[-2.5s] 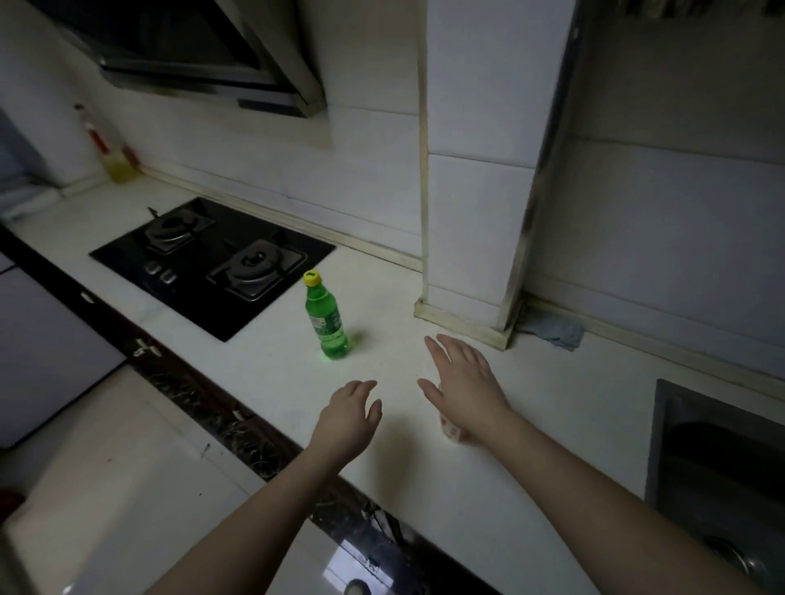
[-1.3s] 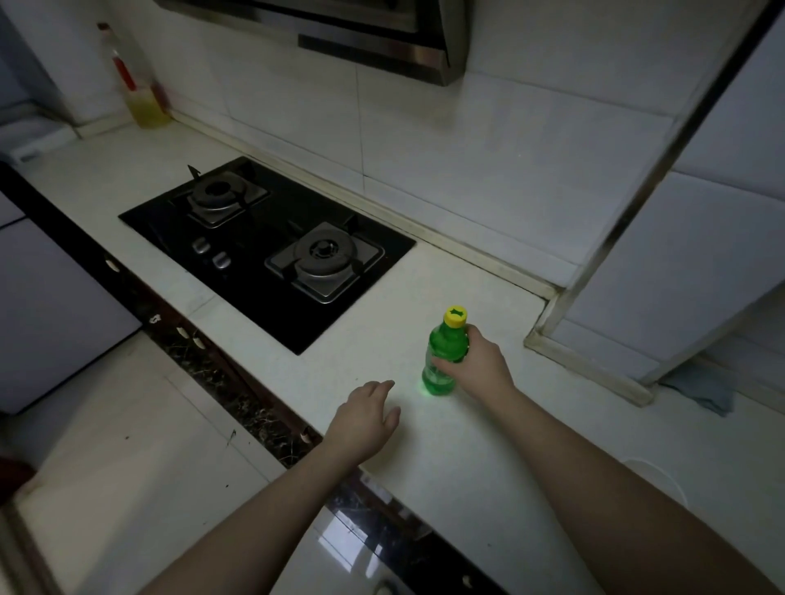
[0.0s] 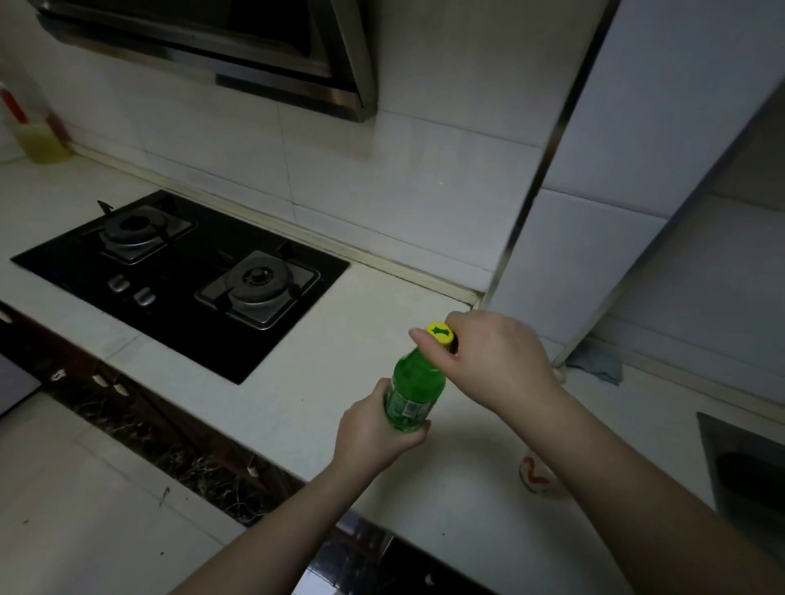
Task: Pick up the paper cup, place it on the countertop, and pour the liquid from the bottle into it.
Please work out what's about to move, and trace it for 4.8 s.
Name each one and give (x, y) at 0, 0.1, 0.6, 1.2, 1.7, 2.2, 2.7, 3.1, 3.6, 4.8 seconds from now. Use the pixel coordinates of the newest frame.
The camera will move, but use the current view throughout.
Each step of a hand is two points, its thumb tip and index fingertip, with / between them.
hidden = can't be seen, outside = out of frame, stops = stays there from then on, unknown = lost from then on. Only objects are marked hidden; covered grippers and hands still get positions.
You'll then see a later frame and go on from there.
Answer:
green plastic soda bottle: (416, 384) (418, 383) (423, 414) (438, 392) (450, 368) (441, 387) (438, 393) (466, 404) (513, 448) (502, 490)
yellow bottle cap: (440, 335) (447, 332) (463, 350) (482, 327) (510, 308) (498, 320) (489, 341) (593, 336) (698, 417) (678, 469)
left hand: (428, 421)/(400, 392) (427, 420)/(401, 393) (425, 463)/(424, 435) (439, 441)/(430, 408) (441, 415)/(429, 381) (443, 438)/(439, 405) (440, 440)/(433, 410) (465, 456)/(461, 425) (505, 496)/(499, 454) (488, 540)/(473, 489)
right hand: (412, 331)/(460, 350) (419, 321)/(471, 345) (424, 346)/(472, 356) (454, 309)/(498, 339) (474, 286)/(526, 324) (468, 331)/(481, 321) (474, 336)/(470, 332) (556, 336)/(533, 313) (638, 411)/(634, 395) (635, 452)/(619, 445)

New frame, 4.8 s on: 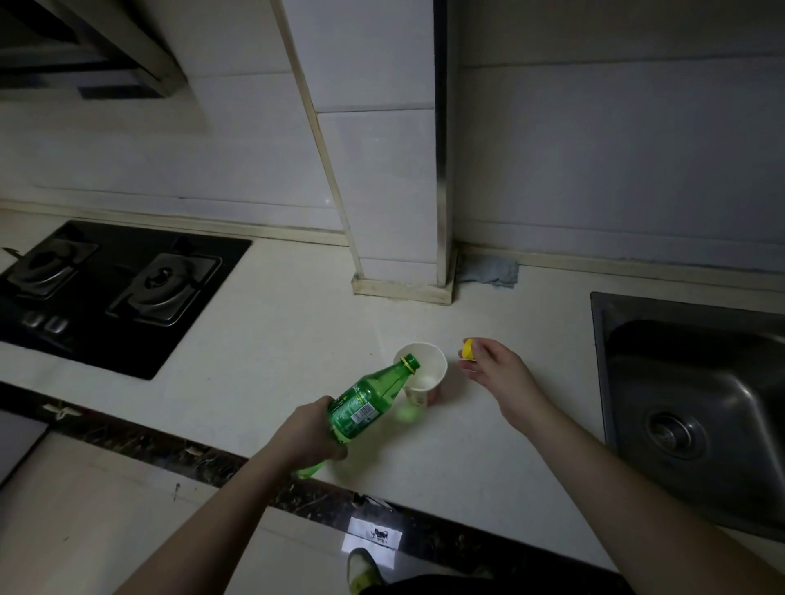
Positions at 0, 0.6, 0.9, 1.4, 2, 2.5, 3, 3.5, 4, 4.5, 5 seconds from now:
left hand: (345, 455)/(339, 415) (343, 452)/(338, 415) (340, 453)/(334, 416) (336, 453)/(328, 419) (333, 451)/(324, 416) (332, 449)/(325, 414) (330, 444)/(324, 410) (331, 443)/(324, 412) (332, 442)/(325, 409) stops

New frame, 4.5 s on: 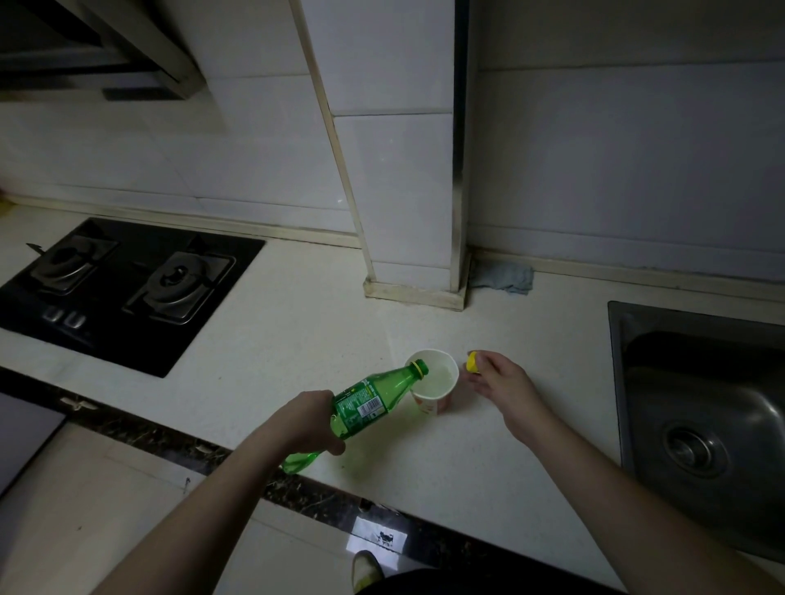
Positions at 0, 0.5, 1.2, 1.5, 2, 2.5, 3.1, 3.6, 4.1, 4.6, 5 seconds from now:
green plastic soda bottle: (358, 407) (356, 405) (356, 403) (356, 405) (358, 407) (372, 395) (367, 383) (363, 383) (343, 380) (332, 372) (312, 370)
yellow bottle cap: (472, 362) (470, 360) (469, 362) (471, 364) (473, 361) (463, 342) (415, 330) (394, 337) (356, 329) (340, 326) (328, 327)
left hand: (342, 445)/(336, 412) (341, 443)/(333, 411) (339, 441)/(332, 410) (339, 441)/(332, 410) (341, 444)/(337, 412) (362, 437)/(359, 400) (355, 427)/(356, 391) (348, 424)/(349, 389) (330, 424)/(331, 389) (319, 415)/(316, 377) (297, 409)/(295, 372)
right hand: (476, 358)/(466, 354) (472, 356)/(464, 353) (472, 357)/(463, 353) (474, 358)/(465, 354) (476, 357)/(468, 353) (462, 345)/(458, 329) (424, 339)/(407, 315) (374, 317)/(430, 338) (368, 332)/(356, 313) (335, 316)/(371, 328) (317, 310)/(351, 323)

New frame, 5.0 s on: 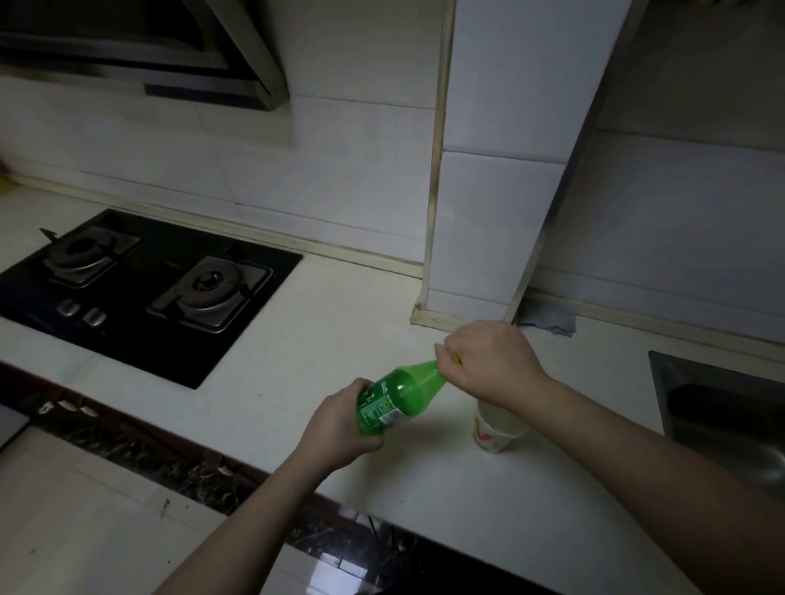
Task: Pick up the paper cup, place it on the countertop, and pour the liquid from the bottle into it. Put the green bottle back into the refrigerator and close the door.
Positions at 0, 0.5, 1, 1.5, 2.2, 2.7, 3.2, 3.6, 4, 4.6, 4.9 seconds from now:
green plastic soda bottle: (395, 397) (382, 386) (326, 362) (267, 355) (265, 350) (263, 352) (263, 352) (263, 352) (263, 352) hidden hidden
yellow bottle cap: (453, 358) (430, 344) (338, 310) (254, 319) (253, 316) (241, 313) (241, 313) (241, 313) hidden hidden hidden
left hand: (381, 438)/(378, 398) (368, 424)/(365, 385) (332, 397)/(304, 351) (287, 376)/(268, 349) (282, 370)/(267, 346) (247, 377)/(223, 362) (159, 450)/(123, 418) outside outside outside outside
right hand: (437, 339)/(460, 355) (415, 328)/(436, 346) (336, 295)/(340, 322) (255, 348)/(257, 321) (256, 337)/(261, 313) (274, 343)/(276, 334) (187, 424)/(174, 388) outside outside outside outside

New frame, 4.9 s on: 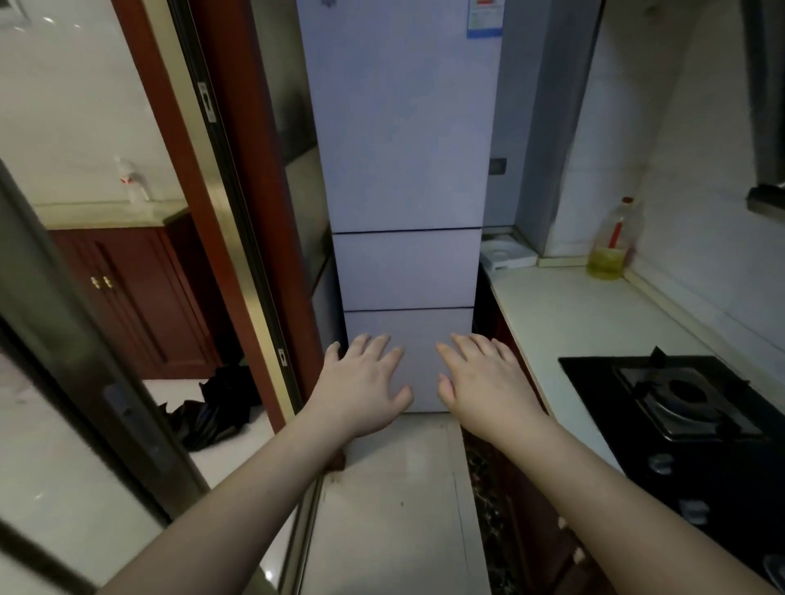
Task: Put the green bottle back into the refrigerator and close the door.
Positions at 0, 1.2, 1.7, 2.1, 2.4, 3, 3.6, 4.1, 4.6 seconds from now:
pale upper refrigerator door: (402, 104) (402, 104) (402, 104) (402, 104) (369, 110) (375, 114) (370, 118) (408, 115) (492, 120)
left hand: (410, 379)/(403, 337) (357, 226)/(351, 207) (358, 216)/(353, 199) (345, 195)/(323, 192) (343, 198)/(336, 210) (342, 206)/(334, 214) (351, 240)/(348, 242) (413, 262)/(406, 249) (492, 281)/(493, 270)
right hand: (442, 374)/(442, 342) (375, 220)/(376, 205) (369, 204)/(371, 196) (364, 194)/(361, 184) (365, 195)/(359, 181) (367, 207)/(356, 184) (339, 215)/(369, 191) (398, 228)/(426, 199) (496, 240)/(506, 242)

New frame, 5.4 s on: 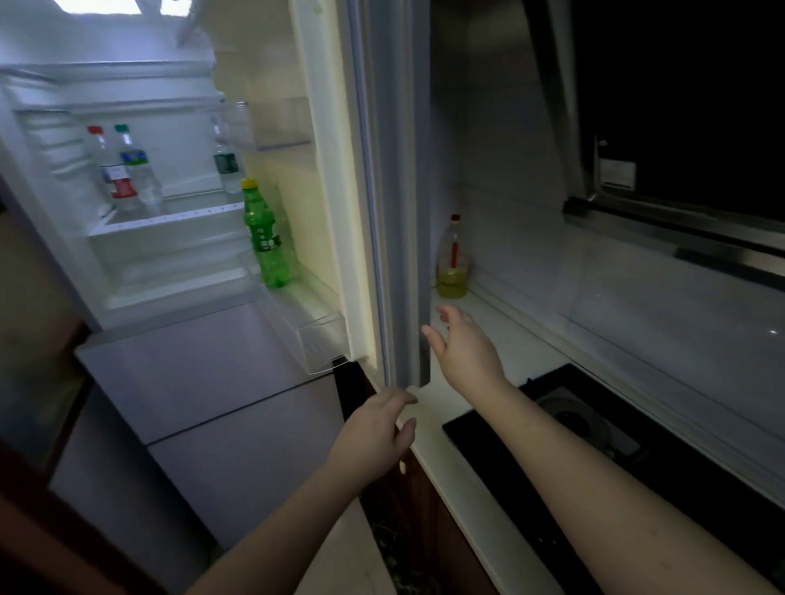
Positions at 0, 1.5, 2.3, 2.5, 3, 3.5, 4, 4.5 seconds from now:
green plastic soda bottle: hidden hidden hidden hidden outside outside outside (151, 504)
yellow bottle cap: hidden hidden hidden hidden outside outside (293, 534) (140, 413)
left hand: (415, 417)/(416, 397) outside unknown

